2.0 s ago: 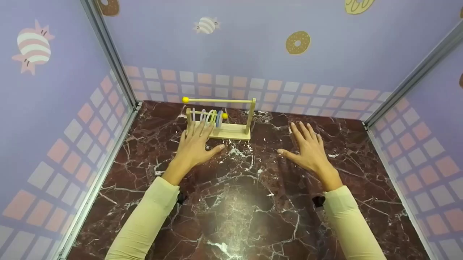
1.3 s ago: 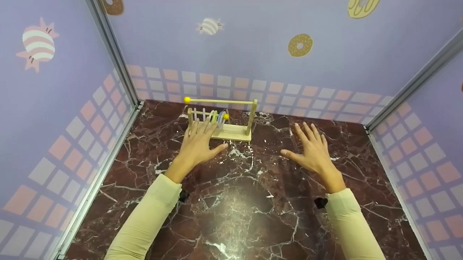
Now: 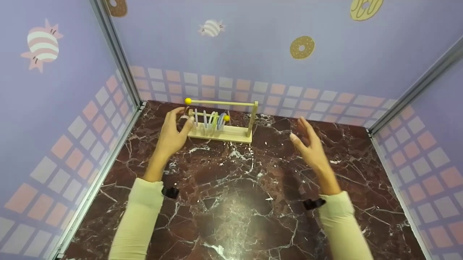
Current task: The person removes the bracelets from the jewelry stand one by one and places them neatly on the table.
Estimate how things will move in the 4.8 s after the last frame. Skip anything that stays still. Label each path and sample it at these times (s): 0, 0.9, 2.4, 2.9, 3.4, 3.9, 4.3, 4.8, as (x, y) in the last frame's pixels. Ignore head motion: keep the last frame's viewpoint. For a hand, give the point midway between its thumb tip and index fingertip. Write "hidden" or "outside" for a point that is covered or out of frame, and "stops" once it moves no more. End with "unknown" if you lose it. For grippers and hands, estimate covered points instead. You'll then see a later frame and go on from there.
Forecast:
wooden jewelry stand with yellow ball tips: (224, 126) (224, 126) (251, 140) (266, 154) stops
pale gray bracelet: (223, 122) (223, 122) (250, 137) (265, 151) stops
blue bracelet: (220, 121) (220, 121) (247, 136) (262, 151) stops
yellow-green bracelet: (215, 121) (215, 121) (241, 136) (257, 150) stops
left hand: (186, 110) (183, 110) (213, 126) (230, 142) (231, 143) (238, 139) stops
right hand: (293, 123) (257, 110) (281, 129) (297, 145) (299, 149) (280, 154) (266, 147) (262, 148)

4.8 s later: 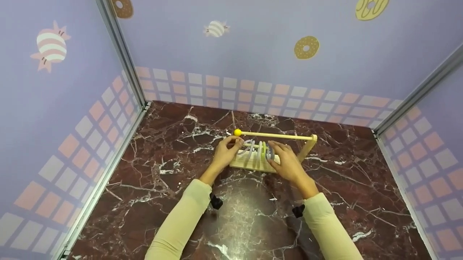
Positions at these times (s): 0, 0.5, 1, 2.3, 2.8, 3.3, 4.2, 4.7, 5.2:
pale gray bracelet: (272, 151) (273, 152) (271, 152) (271, 152) (271, 151) (276, 151) (259, 179) (246, 183) (244, 186)
right hand: (266, 148) (266, 149) (265, 150) (265, 149) (265, 149) (271, 147) (257, 175) (243, 178) (240, 182)

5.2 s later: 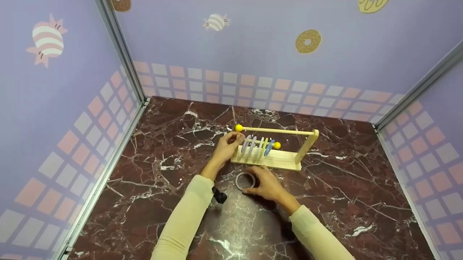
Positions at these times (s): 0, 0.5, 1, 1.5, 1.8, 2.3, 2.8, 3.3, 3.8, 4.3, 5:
right hand: (242, 178) (240, 177) (241, 178) (241, 177) (240, 176) (240, 175) (262, 152) (268, 137) (266, 139) stops

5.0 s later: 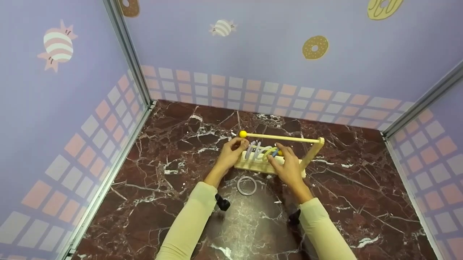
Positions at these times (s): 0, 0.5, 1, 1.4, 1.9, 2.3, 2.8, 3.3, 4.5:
blue bracelet: (275, 153) (275, 153) (276, 153) (278, 153) (279, 153) (279, 154) (281, 160) (275, 171) (267, 186)
right hand: (270, 146) (269, 146) (271, 146) (273, 147) (275, 148) (275, 149) (277, 154) (269, 168) (265, 182)

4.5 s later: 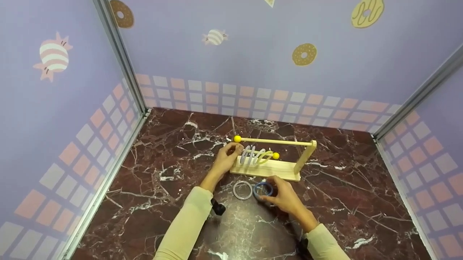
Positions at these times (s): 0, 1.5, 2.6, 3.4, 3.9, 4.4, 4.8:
right hand: (260, 185) (258, 185) (260, 182) (274, 162) (264, 150) stops

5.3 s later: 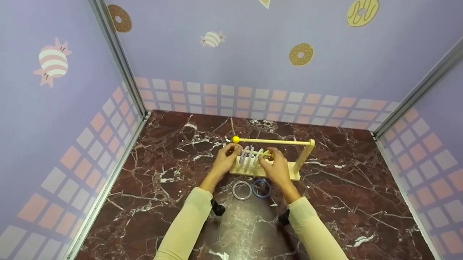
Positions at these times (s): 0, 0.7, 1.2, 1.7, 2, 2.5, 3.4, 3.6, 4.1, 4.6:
yellow-green bracelet: (265, 155) (265, 156) (266, 156) (268, 155) (270, 155) (278, 162) (275, 181) (278, 181) (282, 185) (281, 188)
right hand: (261, 150) (261, 151) (261, 151) (262, 150) (266, 149) (273, 158) (273, 176) (276, 176) (281, 181) (281, 186)

